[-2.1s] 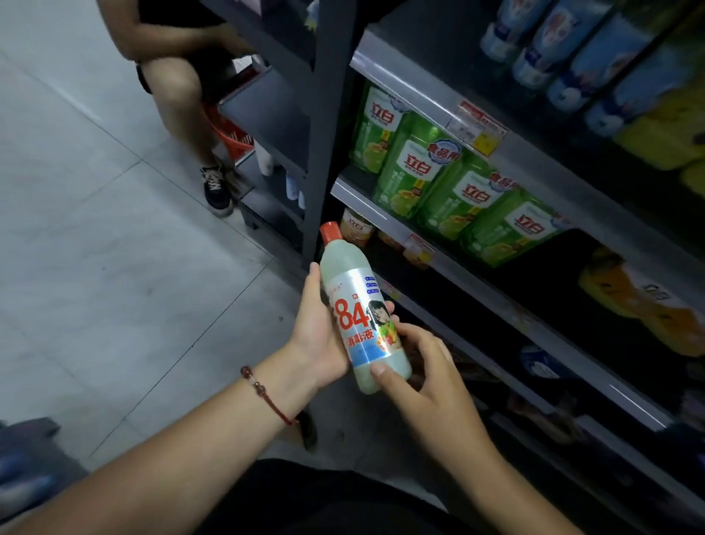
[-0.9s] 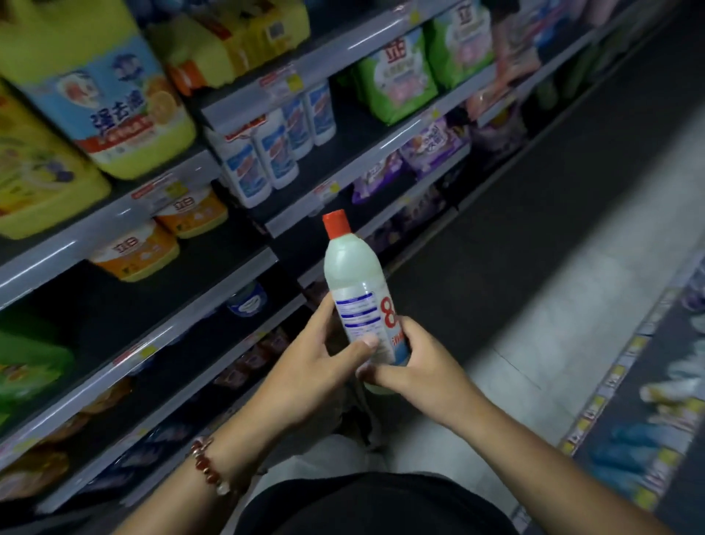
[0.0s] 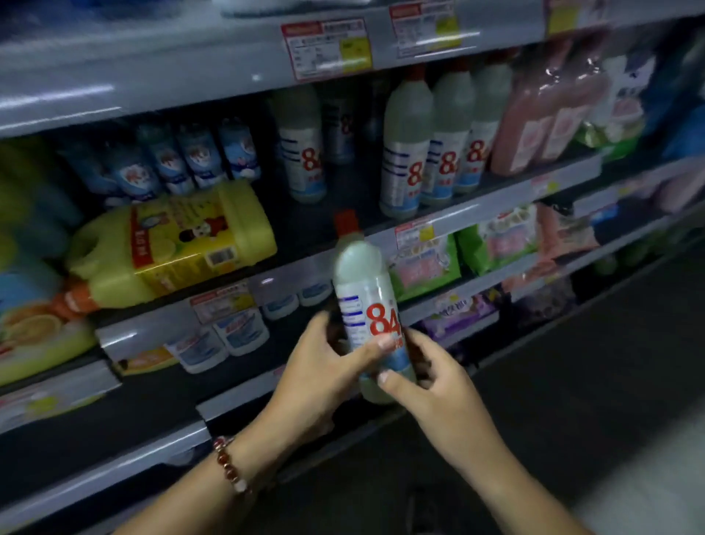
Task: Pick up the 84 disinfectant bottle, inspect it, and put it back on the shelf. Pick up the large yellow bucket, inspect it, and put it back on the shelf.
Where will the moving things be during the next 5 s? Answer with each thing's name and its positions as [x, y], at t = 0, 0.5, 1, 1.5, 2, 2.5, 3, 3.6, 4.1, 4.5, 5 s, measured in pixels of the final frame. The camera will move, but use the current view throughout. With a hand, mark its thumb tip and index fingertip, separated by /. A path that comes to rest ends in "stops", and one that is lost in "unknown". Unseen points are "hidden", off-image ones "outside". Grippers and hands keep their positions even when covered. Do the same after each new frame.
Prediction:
84 disinfectant bottle: [369, 309] [357, 171] [359, 158] [359, 164] stops
large yellow detergent jug: [171, 243] [171, 243] [171, 243] [171, 243] [171, 243] [179, 241] [179, 252] [126, 336] [168, 498] outside outside
left hand: [396, 341]/[374, 309] [376, 213]/[355, 190] [366, 197]/[331, 166] [363, 229]/[330, 197] [226, 332]/[166, 310] [162, 296]/[81, 270] [140, 294]/[76, 260] [87, 386]/outside outside/[83, 470] outside outside
right hand: [378, 377]/[389, 329] [379, 246]/[375, 197] [368, 226]/[368, 180] [375, 260]/[375, 191] [283, 299]/[265, 250] [227, 243]/[261, 230] [257, 223]/[266, 228] [245, 447]/[237, 346] outside/[262, 486] outside/[325, 513] outside

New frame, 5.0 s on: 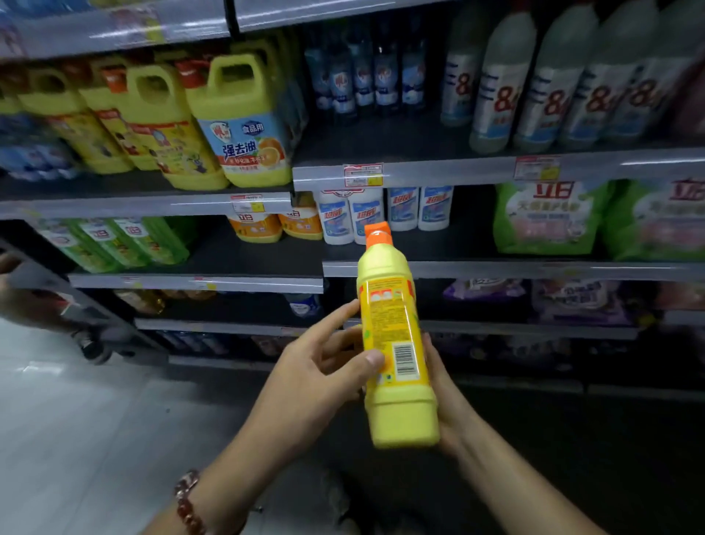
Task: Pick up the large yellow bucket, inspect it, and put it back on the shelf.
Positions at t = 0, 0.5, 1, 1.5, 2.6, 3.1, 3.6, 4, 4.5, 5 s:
large yellow detergent jug: [393, 342] [327, 342] [88, 358] [1, 315] [112, 133] [121, 132] stops
small blue bottle: hidden [55, 148] [55, 148] [55, 148] [55, 148] [55, 148] [55, 148] [58, 155] [75, 167] [55, 322]
small blue bottle: hidden [33, 149] [33, 149] [33, 149] [33, 149] [33, 149] [33, 149] [29, 151] outside [22, 327]
left hand: [382, 360]/[363, 298] [317, 366]/[303, 319] [88, 393]/[104, 357] outside [101, 162]/[87, 132] [110, 167]/[90, 132] [4, 145]/outside [11, 163]/outside outside [8, 289]/[9, 302]
right hand: [419, 335]/[373, 347] [364, 334]/[354, 326] [95, 348]/[136, 313] [18, 311]/[63, 288] [81, 148]/[134, 144] [97, 187]/[126, 159] outside [17, 153]/[17, 123] [25, 143]/[45, 141] [31, 272]/[28, 296]

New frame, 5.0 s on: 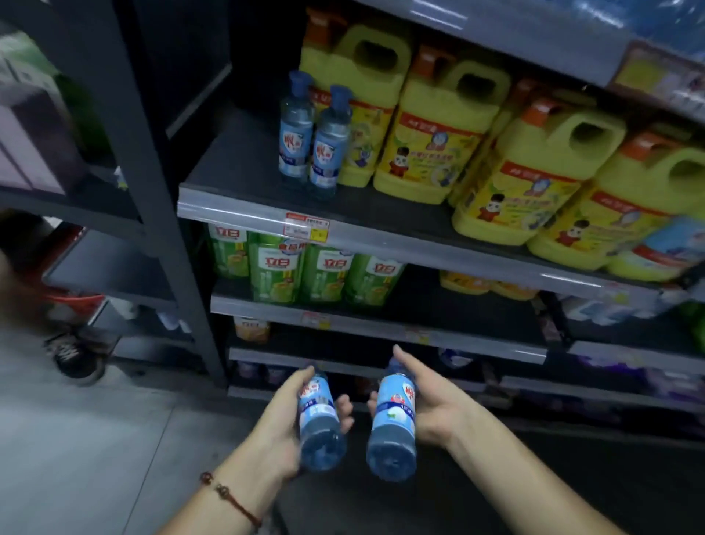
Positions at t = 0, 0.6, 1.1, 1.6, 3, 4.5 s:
small blue bottle: [393, 419] outside outside outside outside outside
small blue bottle: [318, 419] outside outside [660, 444] [685, 329] outside
left hand: [324, 365]/[336, 388] outside outside outside/[682, 452] outside outside
right hand: [383, 348]/[379, 384] outside outside outside outside outside

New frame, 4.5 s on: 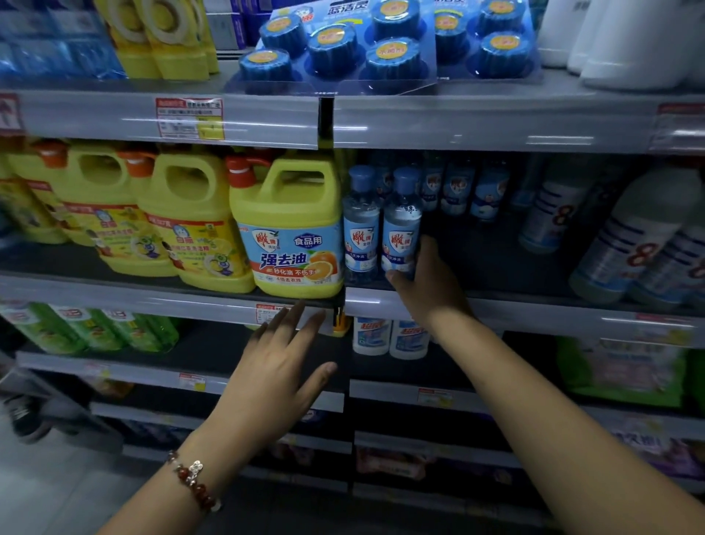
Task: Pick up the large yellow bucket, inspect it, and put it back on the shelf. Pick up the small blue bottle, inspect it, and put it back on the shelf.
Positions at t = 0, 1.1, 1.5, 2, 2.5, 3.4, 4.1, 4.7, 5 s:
small blue bottle: hidden outside outside outside outside outside outside outside [494, 486]
small blue bottle: hidden outside outside outside outside outside outside [365, 523] [421, 386]
left hand: [334, 364]/[320, 317] outside outside outside outside outside outside outside/[381, 530] [429, 427]/[431, 407]
right hand: [390, 272]/[408, 243] outside outside outside outside outside outside outside [465, 487]/[476, 455]

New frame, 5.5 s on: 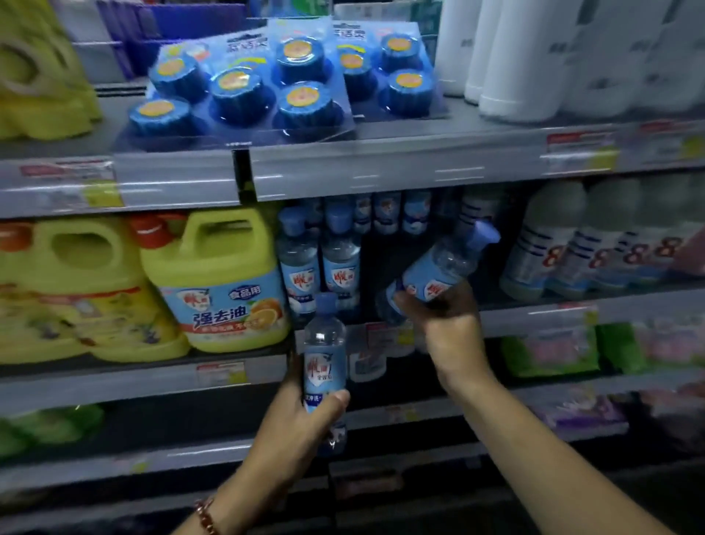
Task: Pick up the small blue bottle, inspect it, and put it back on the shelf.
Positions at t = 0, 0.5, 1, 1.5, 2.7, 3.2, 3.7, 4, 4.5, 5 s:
small blue bottle: [435, 276] [376, 253] [379, 265] [379, 265] [379, 265] hidden hidden hidden hidden hidden
small blue bottle: [325, 373] [343, 412] [436, 390] [454, 258] hidden hidden hidden hidden hidden hidden
left hand: [344, 394]/[333, 364] [371, 422]/[338, 387] [449, 427]/[426, 369] [434, 403]/[392, 342] unknown
right hand: [395, 299]/[411, 281] [362, 298]/[379, 255] [420, 431]/[404, 388] [416, 288]/[424, 258] unknown

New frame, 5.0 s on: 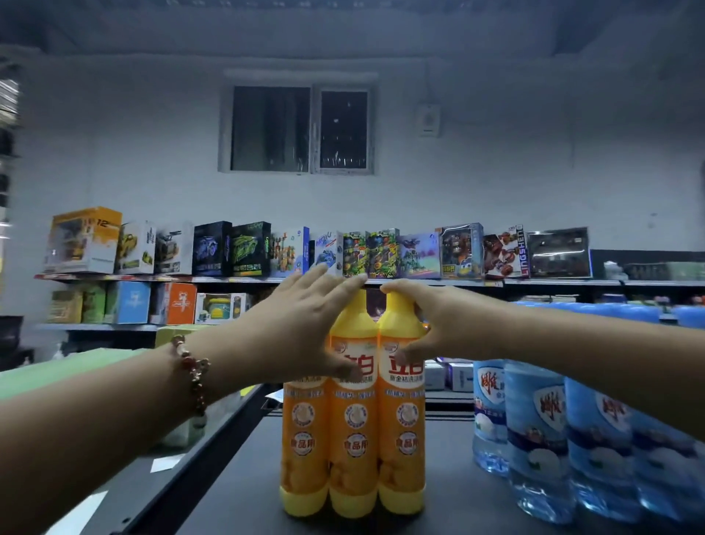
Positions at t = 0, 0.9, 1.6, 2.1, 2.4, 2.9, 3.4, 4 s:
orange dish soap bottle: [305, 414] [307, 398] [305, 395] [292, 384] stops
orange dish soap bottle: [354, 403] [353, 398] [351, 386] stops
orange dish soap bottle: [402, 403] [400, 402] [400, 400] [412, 378] [412, 378] [412, 378] [412, 378] hidden
tall blue dish soap bottle: [539, 419] [539, 419] [539, 419] [539, 419] [534, 410] [519, 405] [522, 415] [522, 415]
tall blue dish soap bottle: [603, 425] [603, 425] [603, 425] [603, 425] [598, 412] [586, 408] [577, 412] [577, 412]
tall blue dish soap bottle: [660, 418] [660, 418] [660, 418] [660, 418] [660, 418] [660, 418] [638, 409] [633, 415]
left hand: [366, 370]/[370, 265] [320, 401]/[292, 319] [316, 411]/[287, 337] [559, 412]/[534, 311] [591, 422]/[553, 305] [564, 417]/[544, 317] [637, 440]/[589, 331] [680, 432]/[620, 322]
right hand: [396, 360]/[378, 280] [354, 361]/[329, 274] [401, 362]/[379, 274] [589, 366]/[559, 283] [591, 375]/[555, 305] [588, 374]/[540, 295] [650, 375]/[588, 315] outside/[655, 316]

